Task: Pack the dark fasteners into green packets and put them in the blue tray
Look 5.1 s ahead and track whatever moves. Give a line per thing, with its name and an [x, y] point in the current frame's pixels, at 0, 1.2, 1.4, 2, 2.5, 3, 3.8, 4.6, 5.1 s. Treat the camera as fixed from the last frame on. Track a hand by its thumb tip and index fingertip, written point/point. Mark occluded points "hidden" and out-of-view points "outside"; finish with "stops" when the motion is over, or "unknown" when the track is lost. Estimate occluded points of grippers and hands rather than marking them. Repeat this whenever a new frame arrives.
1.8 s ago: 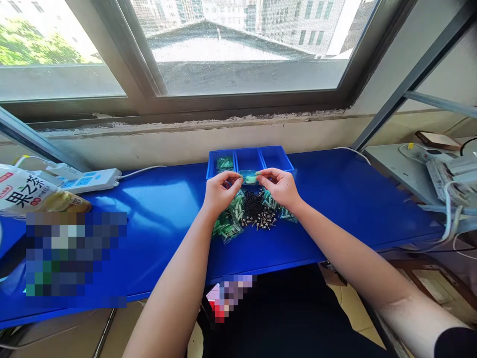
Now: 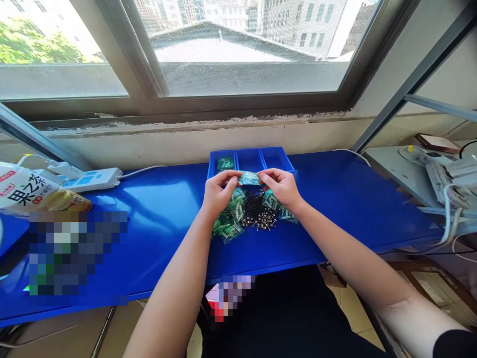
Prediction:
left hand: [236, 178]/[242, 175] [247, 183]/[242, 182] [247, 183]/[242, 182] [250, 185]/[244, 184] [251, 186]/[245, 181] [247, 181]/[240, 173] [246, 183]/[241, 177] [243, 182]/[242, 176] [242, 178]/[242, 175]
right hand: [260, 174]/[257, 177] [257, 180]/[259, 175] [257, 180]/[258, 173] [252, 188]/[249, 180] [256, 182]/[250, 178] [254, 183]/[254, 169] [257, 179]/[256, 179] [255, 182]/[255, 181] [252, 186]/[251, 185]

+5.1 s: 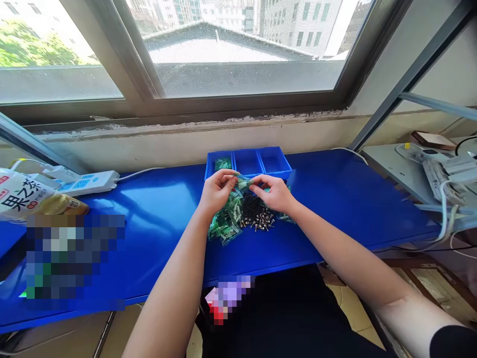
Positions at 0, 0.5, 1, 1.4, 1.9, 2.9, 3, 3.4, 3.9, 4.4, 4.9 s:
right hand: [250, 187]/[248, 187] [252, 183]/[251, 182] [256, 178]/[252, 178] [254, 182]/[254, 180] [254, 180]/[258, 177] [254, 183]/[256, 180] [254, 183]/[257, 181] [254, 184]/[258, 179] [253, 183]/[253, 179] stops

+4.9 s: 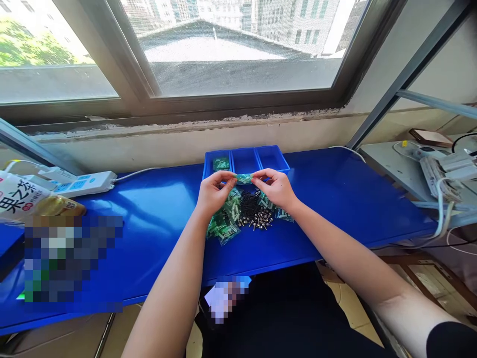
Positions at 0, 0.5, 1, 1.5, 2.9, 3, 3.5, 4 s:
small green plastic packet: [244, 179] [245, 177] [243, 179] [217, 163] [222, 166] stops
left hand: [237, 181]/[237, 177] [235, 184]/[240, 181] [238, 181]/[236, 176] [211, 167]/[201, 159] [216, 157]/[215, 163] [214, 157]/[213, 163] [218, 173]/[218, 176] [220, 175]/[222, 179]
right hand: [252, 181]/[251, 178] [252, 179]/[256, 176] [250, 183]/[253, 174] [252, 181]/[250, 176] [249, 193]/[244, 192] [246, 203]/[239, 202] [236, 221]/[223, 203] [238, 206]/[228, 196]

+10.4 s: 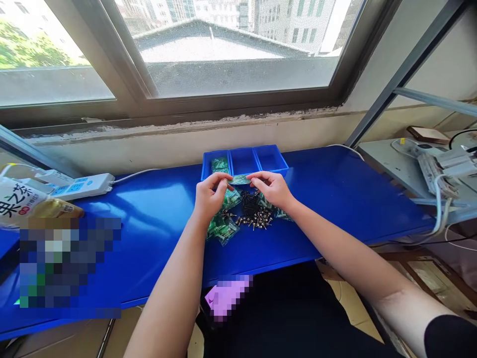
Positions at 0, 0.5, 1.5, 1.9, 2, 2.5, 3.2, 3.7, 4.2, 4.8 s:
small green plastic packet: [240, 180] [241, 185] [241, 183] [242, 179] [241, 177] [241, 175] [242, 180] [241, 181] [241, 179] [253, 186]
left hand: [227, 180]/[233, 180] [233, 184]/[235, 182] [234, 182]/[235, 178] [234, 183]/[236, 179] [229, 181]/[235, 179] [235, 182]/[234, 180] [236, 185]/[230, 169] [235, 183]/[235, 181] [226, 186]/[235, 178] [235, 183]/[233, 175]
right hand: [251, 180]/[246, 180] [249, 183]/[252, 182] [249, 183]/[249, 181] [250, 181]/[249, 178] [252, 180]/[248, 177] [249, 183]/[246, 181] [249, 181]/[250, 175] [250, 182]/[251, 180] [252, 180]/[250, 179] [254, 179]/[258, 174]

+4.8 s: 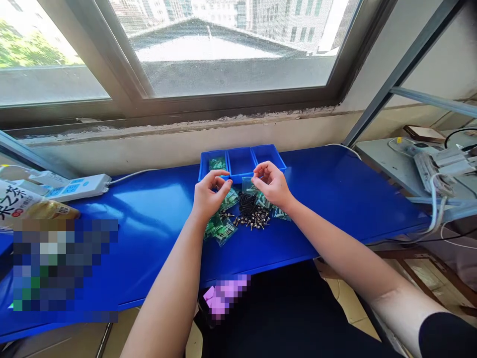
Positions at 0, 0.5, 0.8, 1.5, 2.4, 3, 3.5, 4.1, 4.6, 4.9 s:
small green plastic packet: [250, 186] [241, 189] [241, 189] [238, 179] [240, 180] [240, 182] [238, 176] [231, 176] [195, 167] [199, 169]
left hand: [232, 183]/[230, 175] [237, 185]/[236, 185] [234, 183]/[233, 184] [232, 182]/[232, 182] [238, 187]/[233, 177] [235, 183]/[234, 181] [234, 185]/[233, 185] [230, 179]/[221, 169] [198, 170]/[192, 169] [203, 170]/[203, 166]
right hand: [252, 179]/[255, 174] [245, 185]/[245, 176] [246, 183]/[245, 181] [246, 184]/[245, 179] [248, 178]/[248, 178] [246, 183]/[244, 181] stops

